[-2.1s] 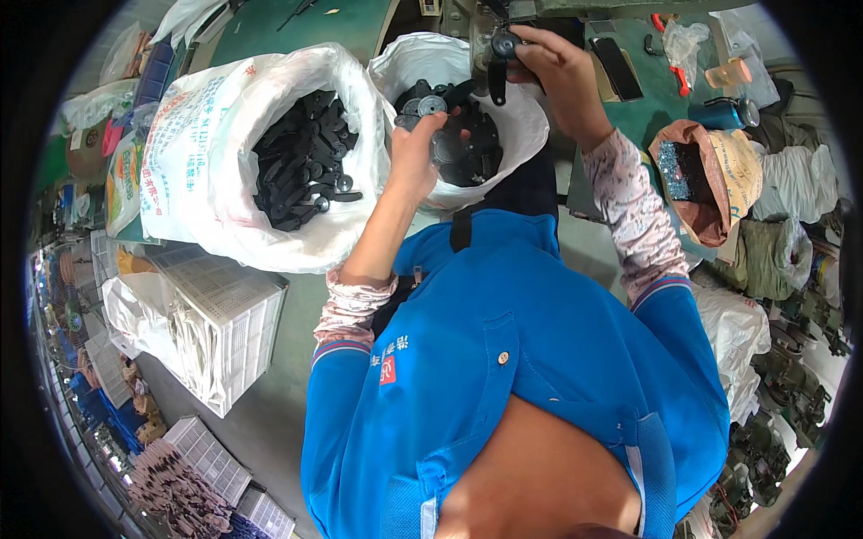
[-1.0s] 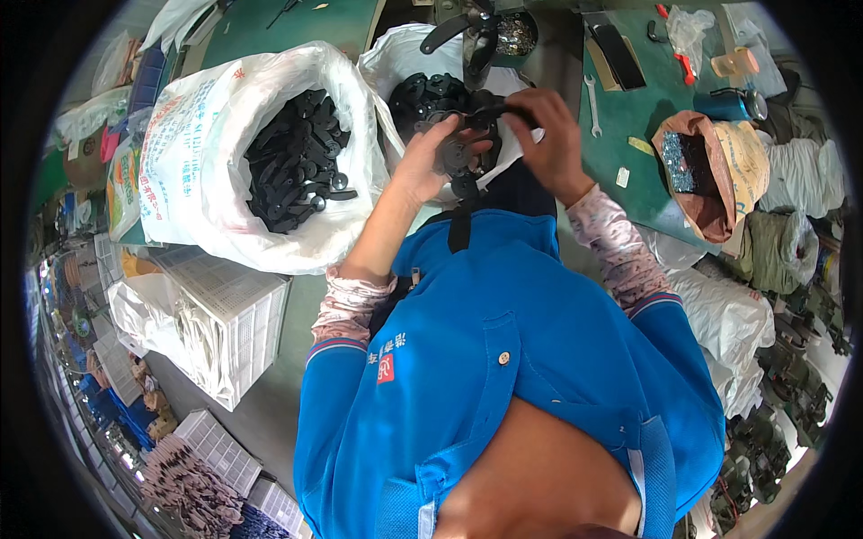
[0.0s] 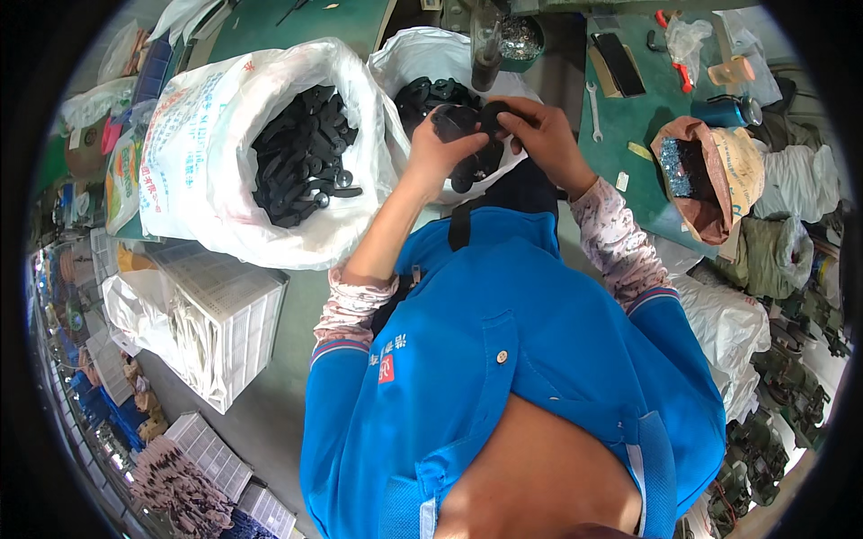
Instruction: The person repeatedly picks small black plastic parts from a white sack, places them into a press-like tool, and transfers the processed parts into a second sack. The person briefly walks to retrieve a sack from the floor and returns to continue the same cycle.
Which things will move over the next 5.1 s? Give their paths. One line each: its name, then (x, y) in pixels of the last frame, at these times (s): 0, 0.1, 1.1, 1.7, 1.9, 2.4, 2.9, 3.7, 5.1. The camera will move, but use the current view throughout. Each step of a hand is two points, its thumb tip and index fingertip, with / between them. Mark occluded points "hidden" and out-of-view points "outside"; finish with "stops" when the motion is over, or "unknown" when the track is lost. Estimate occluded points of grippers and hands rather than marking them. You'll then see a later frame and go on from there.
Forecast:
handful of black plastic parts: (460, 140) (454, 140) (461, 121) (470, 138) (465, 130) (461, 125) (475, 154) (452, 146) hidden
black plastic hinged part: (495, 117) (509, 82) (490, 43) (484, 28) (484, 28) hidden hidden hidden hidden
black plastic hinged part: hidden hidden hidden (496, 115) (502, 98) (483, 40) (476, 42) hidden hidden
left hand: (480, 137)/(471, 117) (467, 123)/(465, 115) (460, 109)/(466, 98) (487, 128)/(485, 109) (478, 121)/(476, 105) (466, 111)/(471, 99) (494, 129)/(488, 128) (426, 103)/(436, 102) (469, 112)/(472, 102)
right hand: (504, 116)/(492, 101) (521, 86)/(512, 64) (503, 100)/(494, 76) (510, 119)/(497, 100) (515, 98)/(504, 81) (496, 46)/(490, 38) (506, 91)/(502, 82) (502, 35)/(493, 30) (514, 119)/(509, 110)

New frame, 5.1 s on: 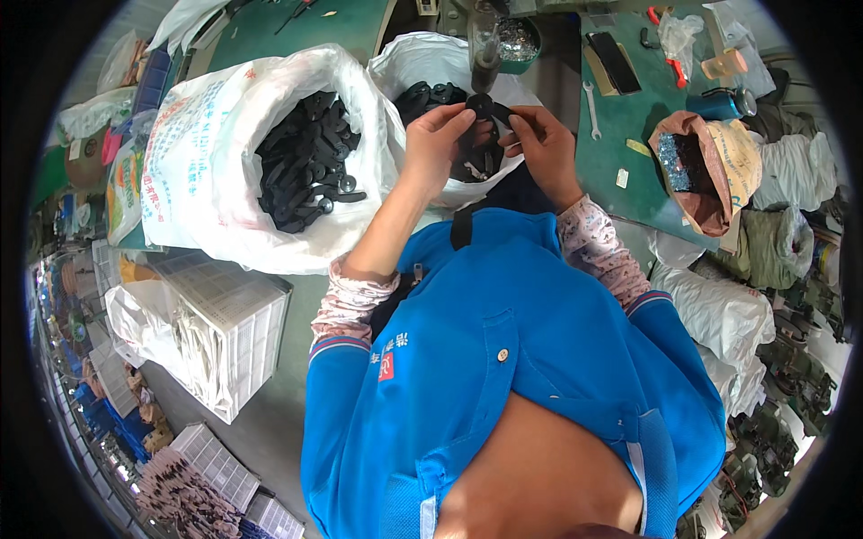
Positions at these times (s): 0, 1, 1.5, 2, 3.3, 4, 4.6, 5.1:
handful of black plastic parts: hidden hidden hidden (321, 142) (344, 151) (440, 140) (448, 127) (446, 120)
black plastic hinged part: (481, 108) (491, 46) hidden hidden hidden hidden hidden hidden
black plastic hinged part: hidden hidden hidden hidden hidden (509, 87) (502, 39) (485, 44)
left hand: (469, 114)/(472, 104) (347, 137)/(333, 127) (351, 123)/(291, 129) (352, 135)/(306, 127) (354, 144)/(360, 136) (456, 132)/(465, 125) (441, 111)/(461, 106) (442, 95)/(454, 107)
right hand: (514, 119)/(508, 111) (515, 61)/(509, 76) (476, 114)/(483, 94) (486, 160)/(487, 145) (425, 161)/(420, 154) (513, 78)/(494, 68) (517, 40)/(504, 33) (493, 81)/(487, 81)

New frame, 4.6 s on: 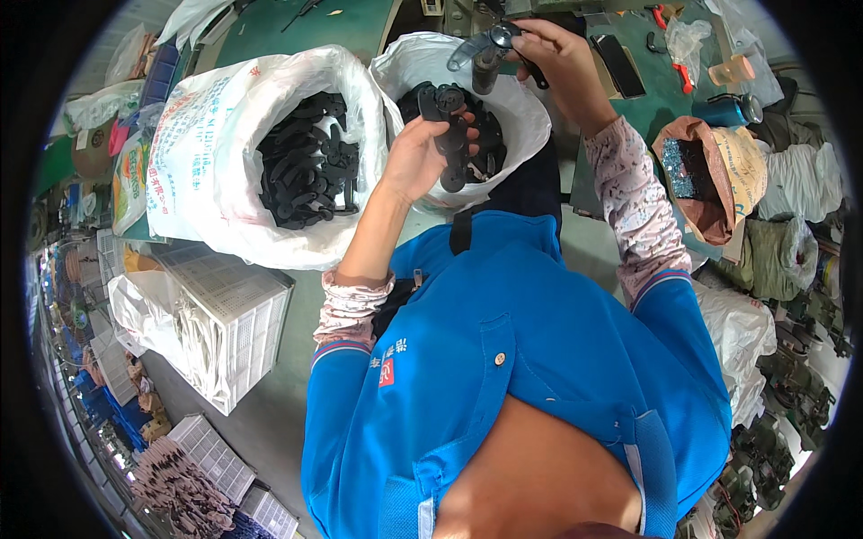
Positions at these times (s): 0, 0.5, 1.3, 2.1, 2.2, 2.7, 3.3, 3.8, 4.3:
handful of black plastic parts: (448, 128) (446, 121) (472, 158) (457, 124) (464, 123) hidden hidden hidden hidden
black plastic hinged part: (500, 40) (482, 45) (482, 45) hidden hidden hidden hidden hidden hidden
black plastic hinged part: hidden hidden (495, 112) (487, 45) (487, 45) hidden hidden hidden hidden
black plastic hinged part: hidden hidden hidden hidden hidden (485, 129) (493, 36) (495, 46) (470, 67)
left hand: (440, 112)/(461, 107) (442, 96)/(455, 108) (476, 131)/(483, 107) (448, 103)/(451, 97) (457, 105)/(460, 101) (467, 121)/(480, 115) (456, 128)/(462, 119) (352, 190)/(341, 151) (353, 181)/(347, 145)
right hand: (517, 42)/(506, 35) (493, 83)/(488, 83) (502, 107)/(492, 90) (494, 127)/(482, 103) (495, 134)/(476, 116) (501, 127)/(484, 110) (508, 41)/(495, 32) (523, 69)/(513, 64) (503, 93)/(503, 74)

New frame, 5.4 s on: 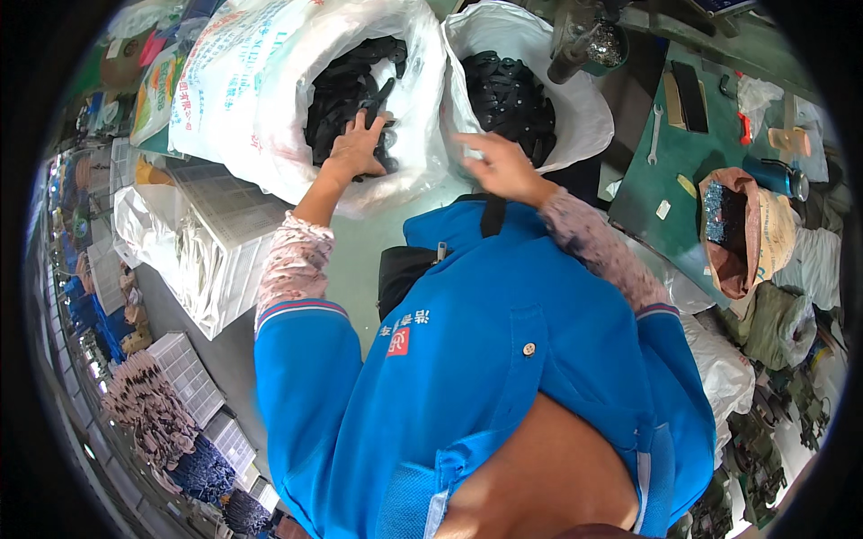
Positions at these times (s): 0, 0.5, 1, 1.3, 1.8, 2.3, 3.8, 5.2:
handful of black plastic parts: hidden hidden hidden (368, 127) (365, 108) (365, 111) (358, 109) (450, 75)
left hand: (381, 170)/(385, 119) (370, 170)/(375, 131) (375, 160)/(384, 133) (367, 154)/(368, 131) (376, 131)/(361, 116) (386, 130)/(368, 119) (341, 100)/(340, 102) (468, 77)/(458, 64)
right hand: (470, 161)/(458, 139) (462, 161)/(460, 161) (459, 161)/(460, 160) (461, 160)/(459, 159) (462, 159)/(463, 160) (464, 158)/(465, 159) (457, 135)/(450, 122) (510, 78)/(503, 60)

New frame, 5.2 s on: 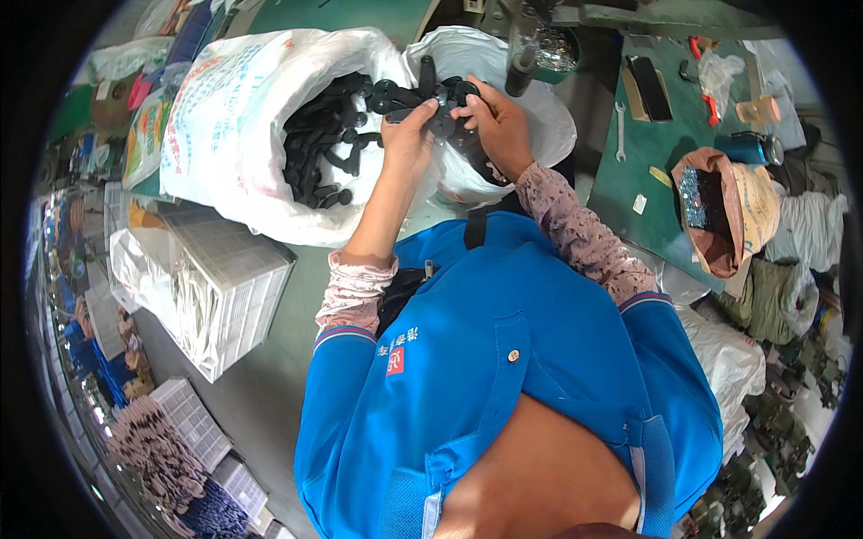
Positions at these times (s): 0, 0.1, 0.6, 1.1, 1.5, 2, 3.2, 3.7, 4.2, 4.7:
handful of black plastic parts: (415, 104) (435, 98) (475, 107) (458, 106) (456, 105) (476, 118) (478, 136) (482, 127) (480, 151) (471, 121)
black plastic hinged part: (462, 93) (481, 93) (523, 103) (545, 51) (531, 47) (523, 45) hidden hidden hidden hidden
black plastic hinged part: hidden hidden hidden hidden hidden hidden hidden (513, 130) (500, 149) (542, 72)
left hand: (432, 103)/(422, 92) (452, 100)/(445, 88) (505, 131)/(509, 112) (477, 121)/(474, 109) (473, 123)/(468, 115) (495, 143)/(494, 130) (493, 137)/(495, 119) (496, 122)/(499, 112) (485, 123)/(507, 131) (494, 115)/(499, 110)
right hand: (471, 99)/(464, 83) (489, 97)/(484, 82) (530, 107)/(518, 86) (555, 55)/(546, 37) (543, 50)/(533, 39) (529, 143)/(512, 118) (545, 44)/(537, 39) (524, 131)/(521, 122) (528, 180)/(501, 153) (552, 75)/(541, 59)

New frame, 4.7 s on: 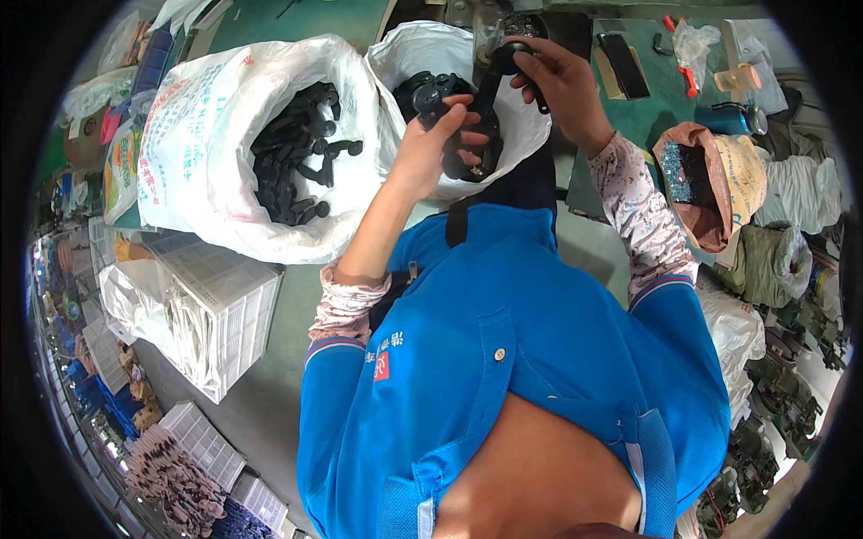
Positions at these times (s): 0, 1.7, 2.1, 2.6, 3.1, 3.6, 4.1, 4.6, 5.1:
large white printed sack: (256, 148) (256, 148) (256, 148) (256, 148) (262, 153) (264, 124) stops
black plastic hinged part: hidden (476, 143) (497, 30) (496, 33) (476, 43) hidden hidden hidden hidden
left hand: (462, 110)/(468, 104) (442, 100)/(456, 85) (373, 98)/(347, 83) (374, 146)/(373, 122) (410, 174)/(410, 164) (426, 266)/(409, 250) (444, 315)/(434, 308) (443, 353)/(438, 349) (447, 334)/(440, 337)
right hand: (519, 64)/(506, 47) (492, 140)/(475, 128) (516, 38)/(504, 28) (517, 57)/(511, 46) (495, 74)/(499, 58) (431, 239)/(424, 236) (492, 203)/(496, 196) (440, 248)/(445, 245) (373, 203)/(370, 198)

